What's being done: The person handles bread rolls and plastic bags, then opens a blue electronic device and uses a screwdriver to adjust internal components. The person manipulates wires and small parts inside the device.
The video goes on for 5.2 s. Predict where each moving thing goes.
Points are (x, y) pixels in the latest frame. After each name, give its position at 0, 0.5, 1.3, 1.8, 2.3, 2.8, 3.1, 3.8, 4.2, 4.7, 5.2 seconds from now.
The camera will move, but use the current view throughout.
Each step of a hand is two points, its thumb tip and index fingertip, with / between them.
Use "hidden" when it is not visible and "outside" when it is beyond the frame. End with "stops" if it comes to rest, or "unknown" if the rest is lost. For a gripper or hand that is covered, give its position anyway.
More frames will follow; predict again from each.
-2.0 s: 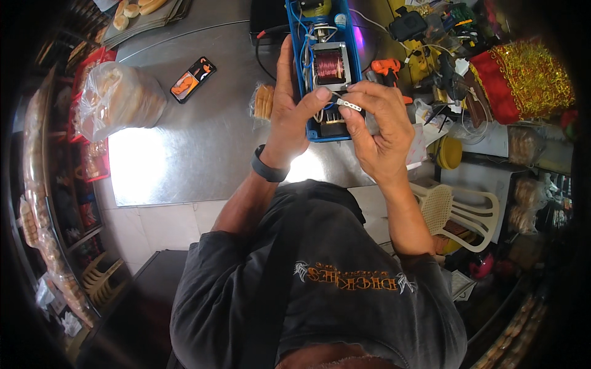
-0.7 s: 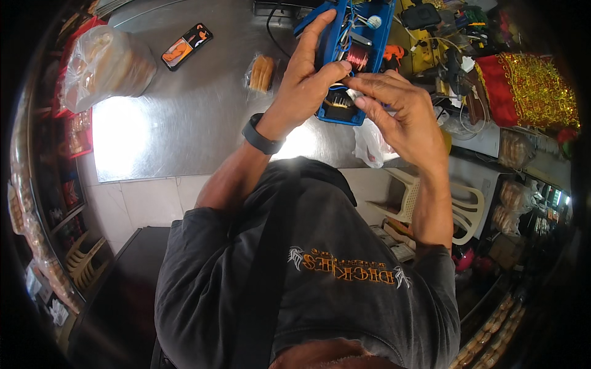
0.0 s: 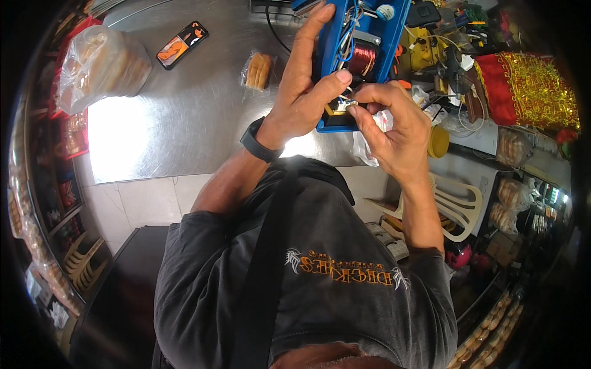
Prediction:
blue heat sealer: (358, 63) (361, 63) (355, 60) (350, 57) (348, 55) (347, 54) (346, 54) (348, 52) (354, 53) (358, 54) (359, 54)
white wire connector: (348, 104) (345, 99) (345, 94) (345, 89) (342, 89) (341, 90) (341, 92) (340, 93) (353, 92) stops
left hand: (346, 76)/(323, 6) (349, 67)/(327, 9) (348, 58)/(335, 21) (344, 53)/(330, 22) (335, 49)/(322, 17) (333, 49)/(319, 14) (330, 48)/(318, 14) (334, 52)/(316, 6) (340, 51)/outside (348, 58)/(317, 1) unknown
right hand: (356, 113)/(360, 97) (359, 103)/(360, 96) (359, 100)/(347, 83) (351, 111)/(348, 75) (343, 116)/(346, 78) (342, 117)/(343, 81) (340, 118)/(341, 83) (346, 123)/(344, 87) (357, 106)/(370, 82) (362, 98)/(364, 86) (361, 94)/(362, 84)

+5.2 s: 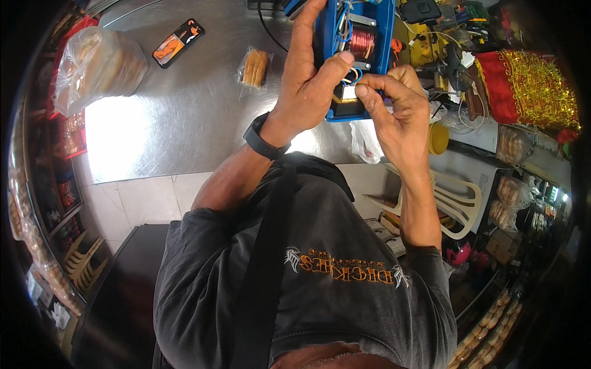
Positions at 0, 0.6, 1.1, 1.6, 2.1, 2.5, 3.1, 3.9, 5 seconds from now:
blue heat sealer: (356, 50) (358, 50) (358, 51) (358, 53) (365, 55) (370, 58) (351, 48) (343, 97) (316, 96)
white wire connector: (349, 92) (349, 94) (349, 95) (347, 97) (351, 100) (352, 102) (346, 97) (328, 137) hidden
right hand: (358, 91)/(360, 82) (351, 128)/(353, 87) (349, 126)/(354, 87) (348, 127)/(352, 89) (354, 129)/(357, 95) (356, 131)/(354, 96) (385, 128)/(417, 64) (358, 113)/(331, 96) (305, 114)/(331, 97)

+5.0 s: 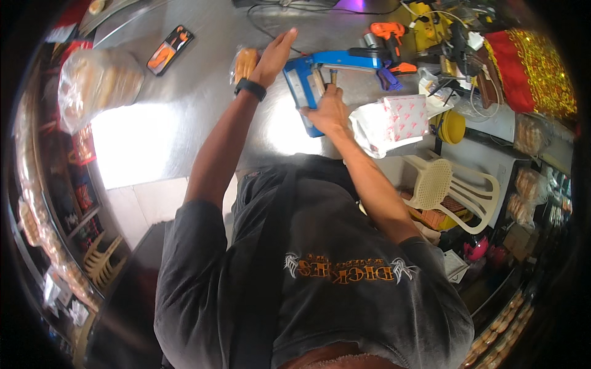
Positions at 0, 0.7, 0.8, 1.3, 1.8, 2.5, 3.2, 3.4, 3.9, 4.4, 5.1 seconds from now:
blue heat sealer: (309, 90) (303, 80) (303, 80) (303, 80) (303, 80) (303, 80) (303, 80) (303, 80) (304, 96) stops
black power cord with plug: (268, 15) (334, 11) (335, 14) (360, 44) (399, 25) (420, 26) hidden hidden hidden hidden hidden
left hand: (292, 31)/(293, 33) (316, 11)/(318, 8) (340, 14)/(342, 11) (363, 38)/(357, 34) (390, 31)/(389, 31) (408, 25)/(406, 27) (380, 13)/(375, 12) (351, 15)/(345, 14) (215, 138)/(209, 128) stops
right hand: (303, 109)/(329, 90) (355, 19)/(356, 10) (348, 20)/(349, 13) (316, 55)/(314, 49) (346, 70)/(349, 59) (390, 107)/(390, 100) (389, 113)/(388, 105) (355, 108)/(354, 95) (311, 82)/(326, 61) (315, 86)/(325, 74) (314, 85)/(331, 69)

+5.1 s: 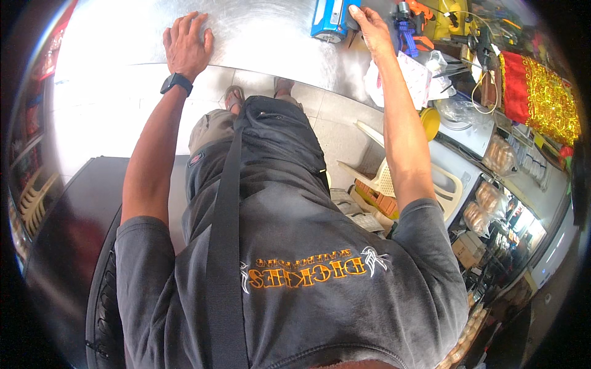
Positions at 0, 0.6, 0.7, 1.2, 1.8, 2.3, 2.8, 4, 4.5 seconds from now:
blue heat sealer: (332, 18) (337, 10) (334, 9) (325, 14) (323, 8) (339, 12) (336, 19) (350, 7) (371, 25)
cream plastic stool: hidden hidden hidden (287, 197) (278, 171) hidden hidden hidden hidden
left hand: (208, 31)/(206, 14) (188, 48)/(176, 39) (182, 104)/(176, 101) (292, 175)/(282, 170) (254, 160)/(247, 157) (217, 132)/(214, 129) (178, 98)/(176, 93) (318, 23)/(348, 9) (356, 29)/(395, 11)
right hand: (350, 10)/(361, 11) (363, 4)/outside (359, 6)/outside outside (346, 7)/outside (339, 12)/outside outside (329, 31)/(369, 17) (374, 39)/(396, 17)

